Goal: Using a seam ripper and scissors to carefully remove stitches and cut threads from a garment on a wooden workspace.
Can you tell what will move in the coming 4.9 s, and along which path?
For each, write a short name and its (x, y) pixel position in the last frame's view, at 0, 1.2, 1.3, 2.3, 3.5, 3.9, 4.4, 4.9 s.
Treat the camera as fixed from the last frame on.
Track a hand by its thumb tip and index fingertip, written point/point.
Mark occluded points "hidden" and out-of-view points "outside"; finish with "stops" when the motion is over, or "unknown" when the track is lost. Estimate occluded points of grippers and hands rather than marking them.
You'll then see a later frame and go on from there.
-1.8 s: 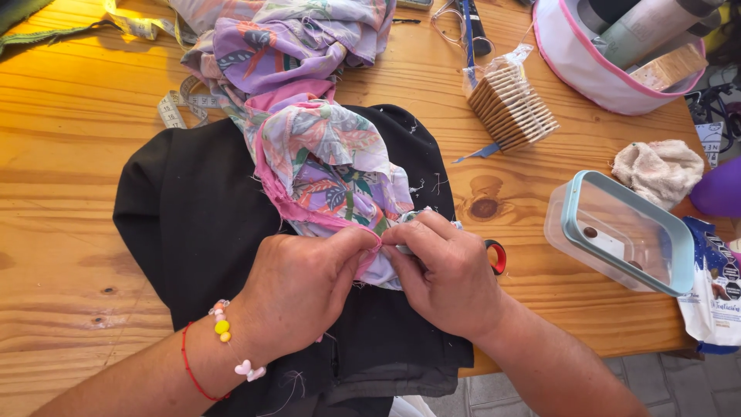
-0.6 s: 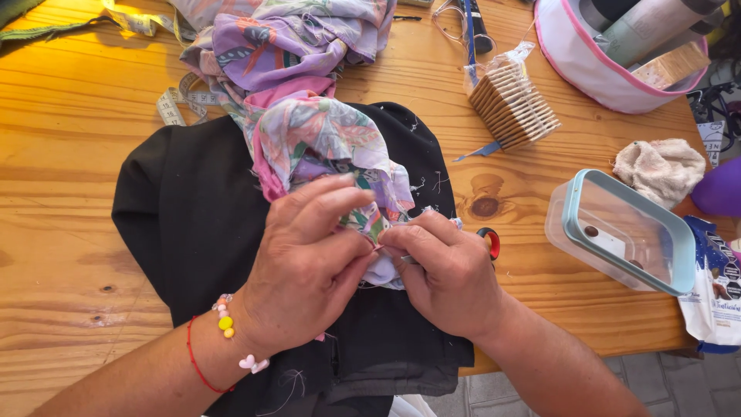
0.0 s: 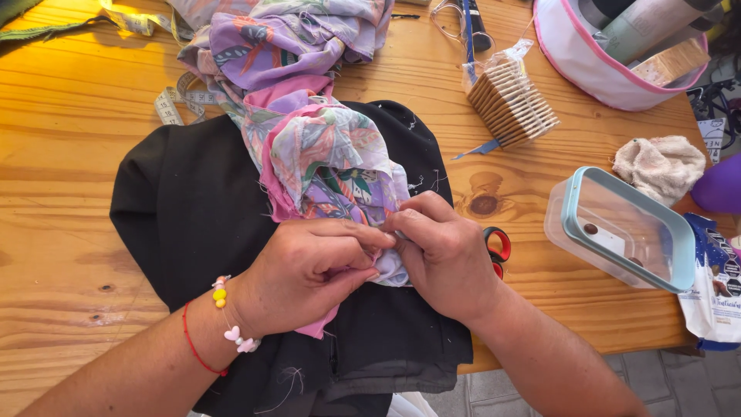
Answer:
scissors with red and black handles: (493, 249) (507, 262) (506, 262) (517, 249) (505, 260) stops
left hand: (380, 269)/(364, 275) (368, 254)/(349, 268) (367, 253)/(353, 266) (368, 261)/(347, 274) stops
right hand: (403, 227)/(389, 231) (388, 244)/(399, 250) (387, 244)/(397, 249) (398, 239)/(410, 245) (386, 245)/(400, 252) (394, 245)/(400, 249) (387, 244)/(411, 256) (387, 244)/(400, 255)

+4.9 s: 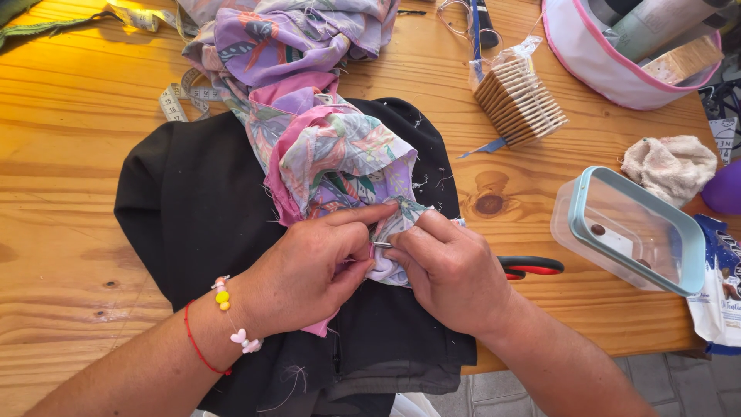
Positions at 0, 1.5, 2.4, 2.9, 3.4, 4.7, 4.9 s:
scissors with red and black handles: (508, 265) (507, 262) (504, 265) (503, 265) (500, 267) (492, 241) (501, 240)
left hand: (372, 259)/(354, 274) (366, 268)/(352, 274) (355, 274)/(347, 280) (356, 272)/(350, 279) (356, 273)/(348, 279) (386, 268)/(364, 276) (360, 277)/(361, 284)
right hand: (392, 243)/(405, 254) (391, 245)/(395, 249) (390, 247)/(419, 263) (390, 248)/(406, 259) (388, 248)/(413, 262) (389, 245)/(372, 224) (421, 245)/(395, 234)

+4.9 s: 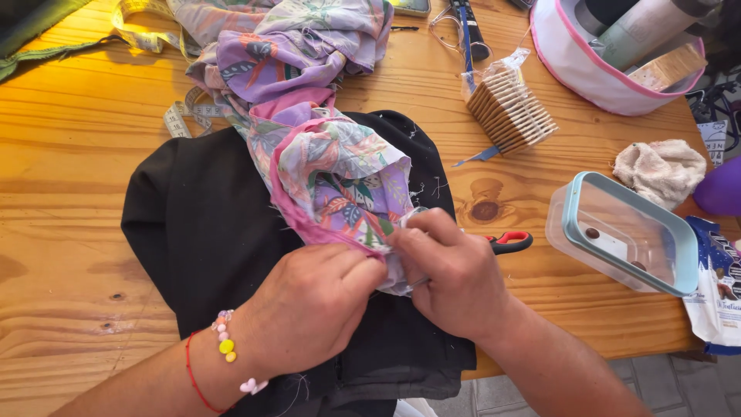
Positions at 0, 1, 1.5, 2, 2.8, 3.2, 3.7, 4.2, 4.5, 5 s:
scissors with red and black handles: (497, 244) (481, 236) (481, 235) (484, 237) (507, 228) (516, 245) (515, 250) (516, 248) (518, 255) (511, 254)
left hand: (361, 283)/(362, 290) (376, 258)/(368, 265) (374, 253)/(367, 263) (381, 255)/(374, 269) (374, 253)/(369, 258) (376, 252)/(369, 260) (374, 254)/(365, 263) (373, 257)/(362, 269) (372, 256)/(359, 271) (367, 258)/(352, 273)
right hand: (420, 251)/(394, 241) (397, 245)/(392, 243) (388, 252)/(386, 240) (398, 237)/(390, 237) (429, 243)/(400, 221) (399, 237)/(410, 249) (396, 241)/(408, 247) (389, 246)/(402, 243) (400, 242)/(396, 230) (393, 244)/(418, 257)

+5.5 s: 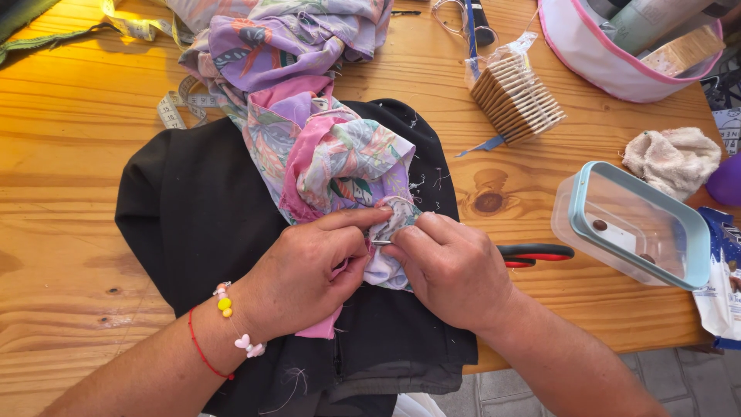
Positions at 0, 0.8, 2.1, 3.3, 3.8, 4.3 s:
left hand: (366, 256)/(346, 272) (361, 257)/(341, 271) (363, 254)/(341, 270) (351, 270)/(337, 276) (355, 267)/(341, 275) (348, 281)/(337, 283)
right hand: (389, 243)/(409, 252) (391, 243)/(418, 257) (389, 245)/(391, 239) (388, 249)/(404, 256) (386, 248)/(390, 244) (390, 252)/(403, 255)

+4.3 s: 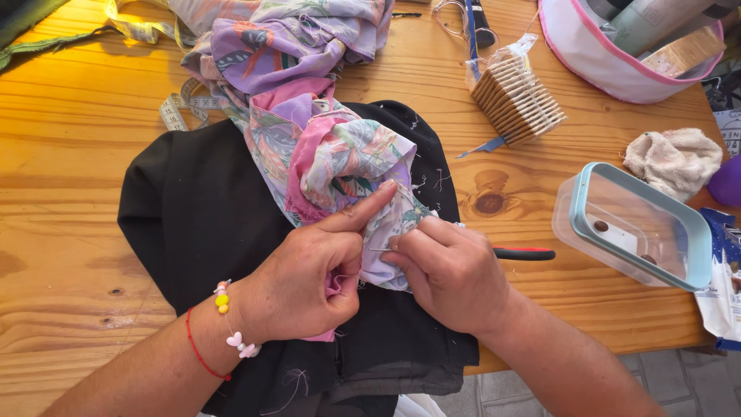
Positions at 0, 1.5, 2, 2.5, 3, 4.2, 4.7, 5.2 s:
scissors with red and black handles: (505, 254) (485, 247) (490, 249) (484, 251) (490, 247) (519, 248) (511, 256) (512, 253)
left hand: (347, 280)/(336, 282) (365, 282)/(338, 300) (341, 265)/(362, 270) (365, 253)/(350, 273) (370, 247)/(371, 255) (372, 253)/(362, 257) (371, 251)/(374, 244) (368, 251)/(350, 268)
right hand: (389, 251)/(402, 254) (386, 247)/(359, 232) (401, 252)/(385, 247) (396, 259)/(382, 251) (417, 247)/(387, 236) (400, 241)/(404, 245) (391, 242)/(401, 246) (388, 243)/(392, 242)

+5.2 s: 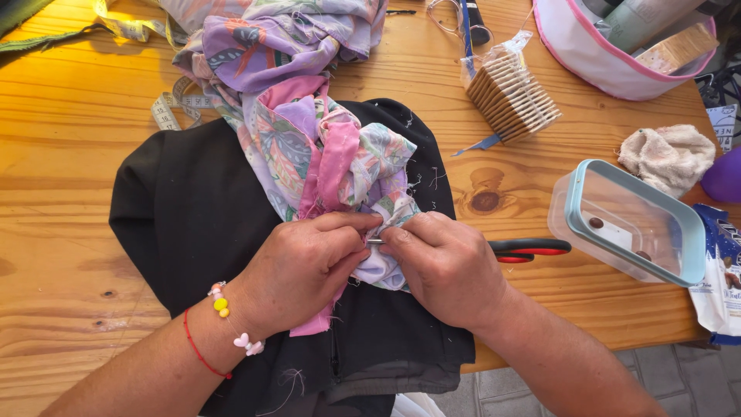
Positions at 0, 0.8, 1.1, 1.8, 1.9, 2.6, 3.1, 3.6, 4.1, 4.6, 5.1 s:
scissors with red and black handles: (507, 249) (502, 251) (500, 254) (506, 256) (507, 249) (500, 258) (506, 257) (499, 259) stops
left hand: (363, 248)/(346, 265) (362, 249)/(339, 267) (362, 252)/(342, 265) (357, 249)/(341, 265) (356, 252)/(336, 264) (359, 255)/(339, 267) (352, 255)/(334, 267) (354, 259)/(337, 269) stops
right hand: (383, 240)/(388, 239) (386, 240)/(412, 253) (385, 239)/(407, 251) (393, 235)/(390, 230) (390, 235)/(410, 248) (384, 238)/(406, 250) (392, 234)/(397, 237) (380, 239)/(408, 252) (378, 241)/(399, 254) (383, 239)/(411, 253) (382, 242)/(398, 250)

